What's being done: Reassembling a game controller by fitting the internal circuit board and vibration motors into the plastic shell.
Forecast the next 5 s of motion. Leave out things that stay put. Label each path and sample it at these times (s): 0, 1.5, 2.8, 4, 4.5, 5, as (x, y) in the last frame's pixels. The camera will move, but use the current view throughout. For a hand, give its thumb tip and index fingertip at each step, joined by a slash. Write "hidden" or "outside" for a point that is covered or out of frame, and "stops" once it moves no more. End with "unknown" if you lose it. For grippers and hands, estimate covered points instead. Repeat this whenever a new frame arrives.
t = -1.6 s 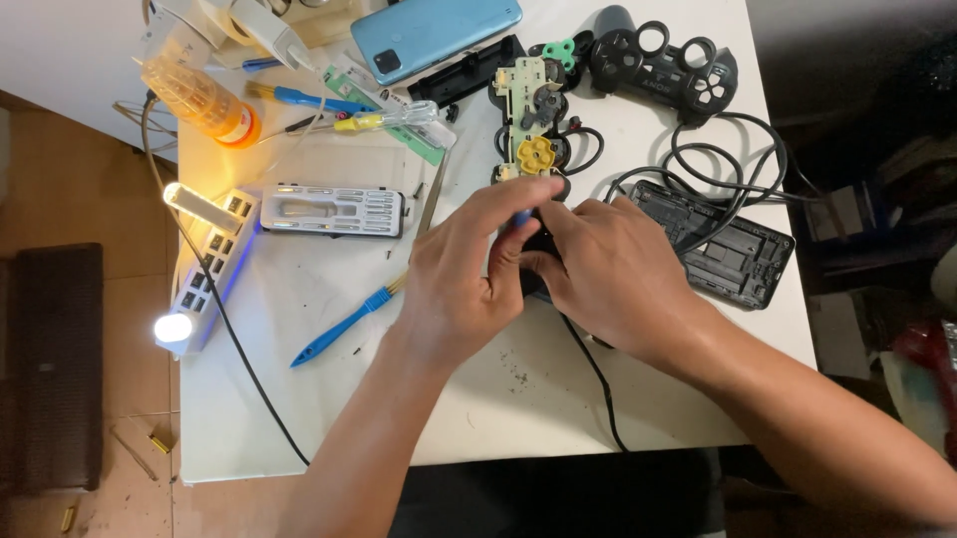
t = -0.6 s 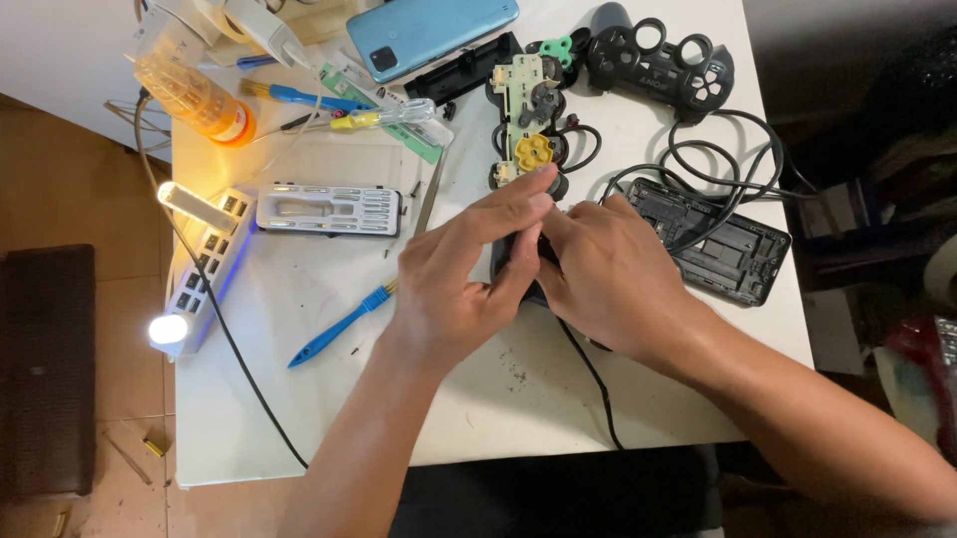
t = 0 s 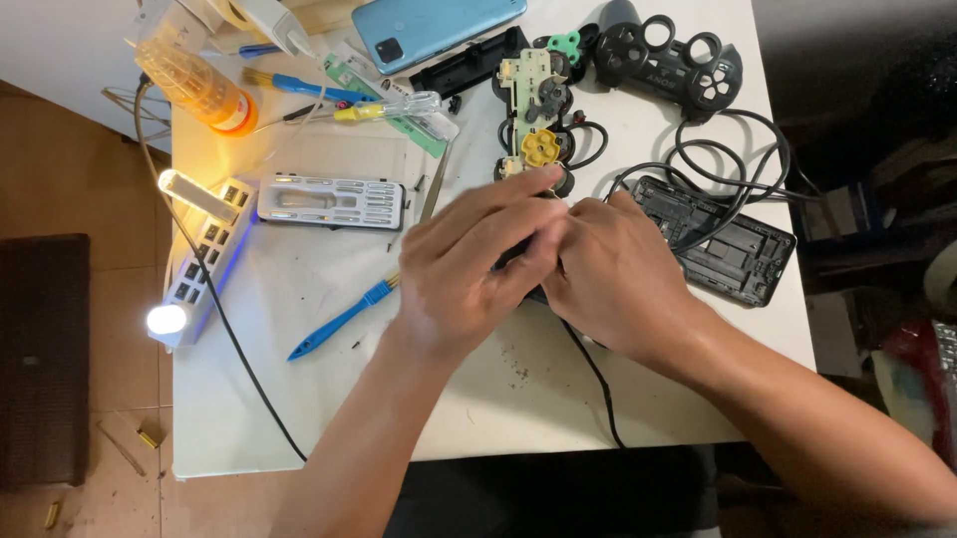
blue-handled screwdriver: hidden (437, 187) (517, 260) (511, 263) (503, 265) (500, 264)
small black shoulder button: hidden (619, 353) (620, 343) (590, 295) (585, 302) (583, 304)
left hand: (559, 220)/(555, 203) (445, 168)/(431, 120) (569, 320)/(519, 263) (574, 314)/(510, 276) (555, 328)/(511, 286) (551, 326)/(511, 285)
right hand: (566, 254)/(573, 268) (498, 277)/(500, 205) (617, 350)/(624, 335) (601, 304)/(595, 295) (619, 301)/(597, 309) (600, 309)/(590, 308)

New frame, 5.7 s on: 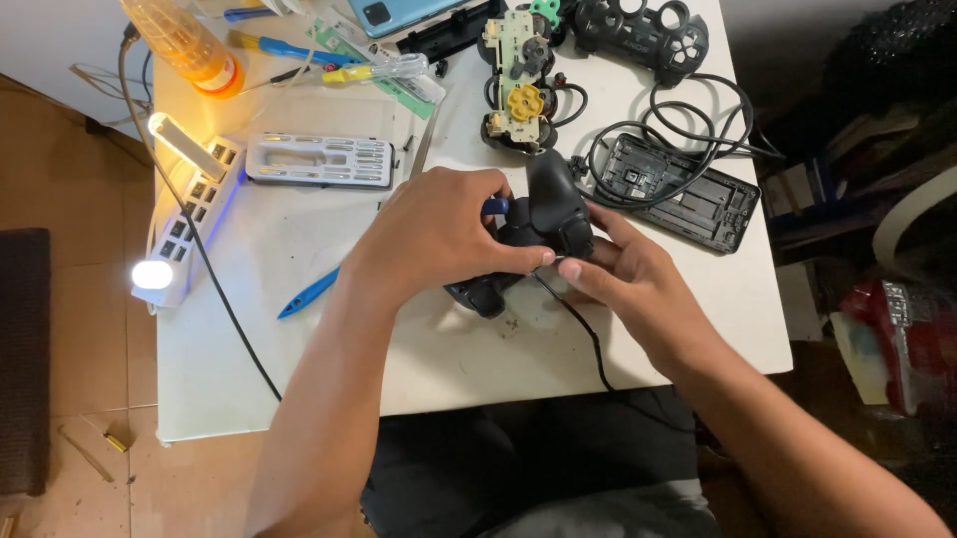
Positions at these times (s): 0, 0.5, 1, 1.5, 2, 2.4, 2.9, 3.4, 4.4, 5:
black wired game controller: (522, 236) (510, 251) (530, 236) (518, 209) (515, 217) (507, 216) (508, 207) (511, 207) (510, 213) (510, 222)
blue-handled screwdriver: (493, 206) (468, 191) (462, 183) (457, 144) (455, 149) (454, 153) (450, 150) (449, 149) hidden (468, 208)
small black shoulder button: hidden hidden (594, 276) (560, 372) (573, 293) (585, 225) (575, 198) (579, 199) (572, 214) (621, 288)
left hand: (547, 270)/(502, 223) (535, 227)/(544, 186) (528, 247)/(538, 190) (530, 167)/(522, 141) (516, 178)/(529, 148) (512, 177)/(525, 150) (511, 169)/(520, 138) (513, 171)/(519, 136) (510, 169)/(523, 147) (504, 166)/(525, 156)
right hand: (550, 264)/(571, 208) (536, 261)/(564, 184) (515, 284)/(584, 200) (619, 217)/(637, 173) (565, 387)/(550, 367) (577, 246)/(603, 220) (568, 223)/(584, 197) (576, 220)/(594, 196) (563, 232)/(604, 208) (601, 303)/(719, 255)

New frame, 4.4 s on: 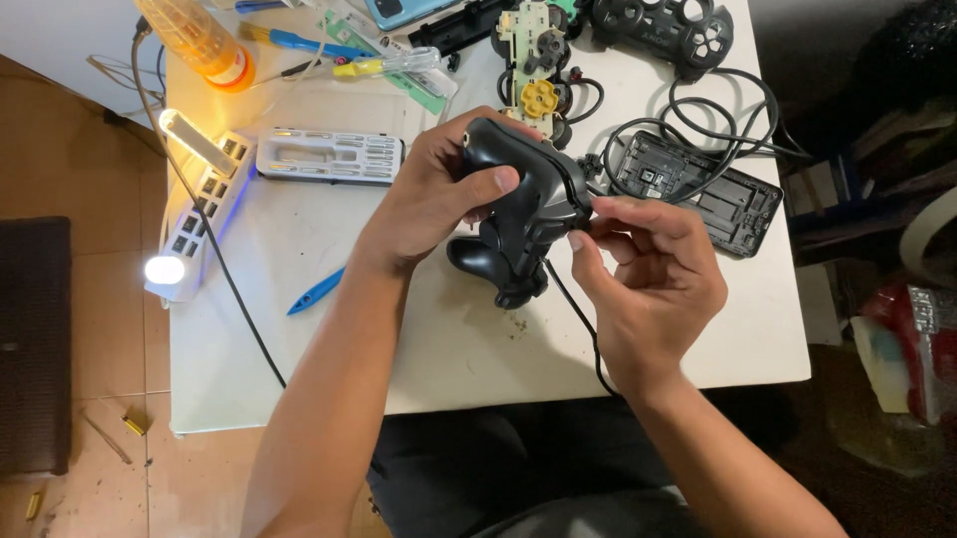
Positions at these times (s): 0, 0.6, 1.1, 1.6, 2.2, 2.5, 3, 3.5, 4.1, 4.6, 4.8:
black wired game controller: (519, 215) (519, 225) (517, 226) (515, 229) (506, 228) (500, 235) (502, 247) (499, 243) (518, 217) (520, 198) (522, 198)
blue-handled screwdriver: hidden (476, 209) (476, 211) (476, 212) (475, 203) (466, 213) hidden hidden hidden (457, 149) (458, 149)
small black shoulder button: (583, 218) (632, 300) (623, 316) (597, 302) (595, 261) (540, 242) (554, 250) (558, 240) (578, 194) (588, 168) (588, 165)
left hand: (520, 170)/(534, 147) (513, 167)/(536, 156) (517, 173)/(540, 160) (512, 173)/(539, 164) (494, 164)/(530, 154) (502, 165)/(529, 165) (519, 177)/(544, 184) (515, 174)/(540, 181) (515, 148)/(527, 156) (516, 140)/(519, 133) (518, 139)/(521, 128)
right hand: (573, 235)/(616, 212) (611, 313)/(737, 269) (616, 342)/(814, 294) (593, 319)/(791, 225) (584, 279)/(603, 255) (542, 251)/(534, 255) (564, 270)/(552, 253) (578, 262)/(562, 259) (589, 210)/(576, 202) (586, 186)/(602, 171) (579, 183)/(593, 157)

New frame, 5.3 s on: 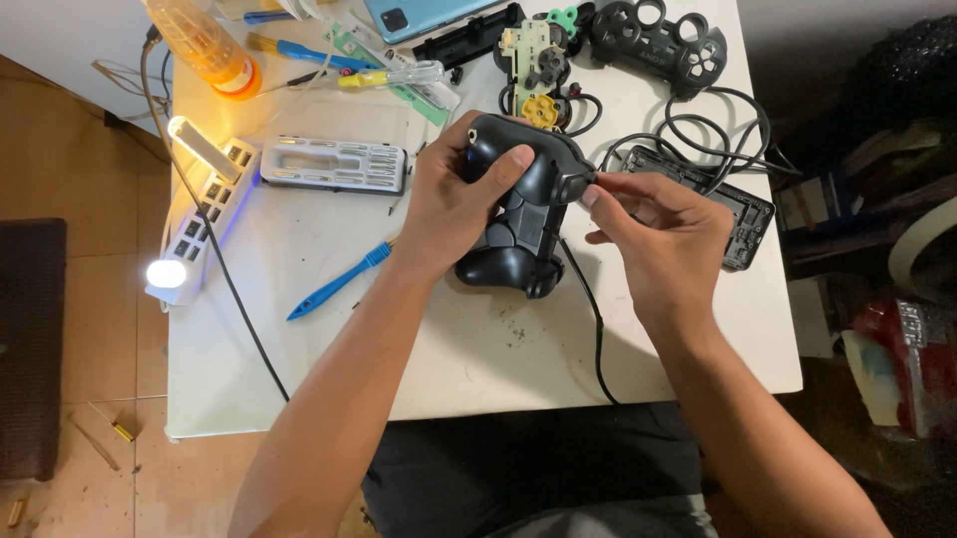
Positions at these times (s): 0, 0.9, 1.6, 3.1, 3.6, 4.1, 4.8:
black wired game controller: (526, 209) (530, 210) (529, 206) (520, 235) (527, 232) (516, 234) (511, 250)
blue-handled screwdriver: (467, 158) (472, 169) hidden hidden (485, 164) (484, 172) (498, 184)
small black shoulder button: (591, 178) (596, 177) (595, 188) (567, 214) (574, 202) (570, 205) (570, 215)
left hand: (531, 146)/(529, 131) (537, 154)/(538, 126) (558, 209)/(528, 104) (512, 167)/(546, 163) (540, 139)/(543, 137) (540, 163)/(544, 172) (550, 182)/(528, 197)
right hand: (580, 190)/(597, 173) (590, 186)/(613, 151) (598, 198)/(603, 188) (552, 247)/(585, 172) (554, 221)/(580, 180) (543, 222)/(577, 184) (548, 243)/(584, 197)

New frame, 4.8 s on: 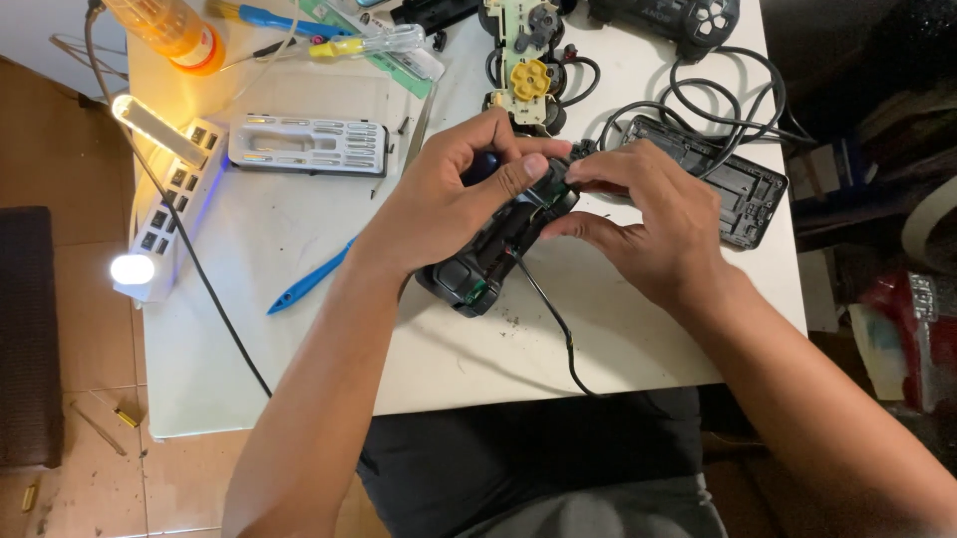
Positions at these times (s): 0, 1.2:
black wired game controller: (501, 239) (586, 240)
blue-handled screwdriver: (483, 166) (490, 211)
small black shoulder button: (565, 197) (591, 310)
left hand: (541, 163)/(518, 180) (539, 292)/(518, 236)
right hand: (542, 229)/(581, 177) (556, 344)/(727, 233)

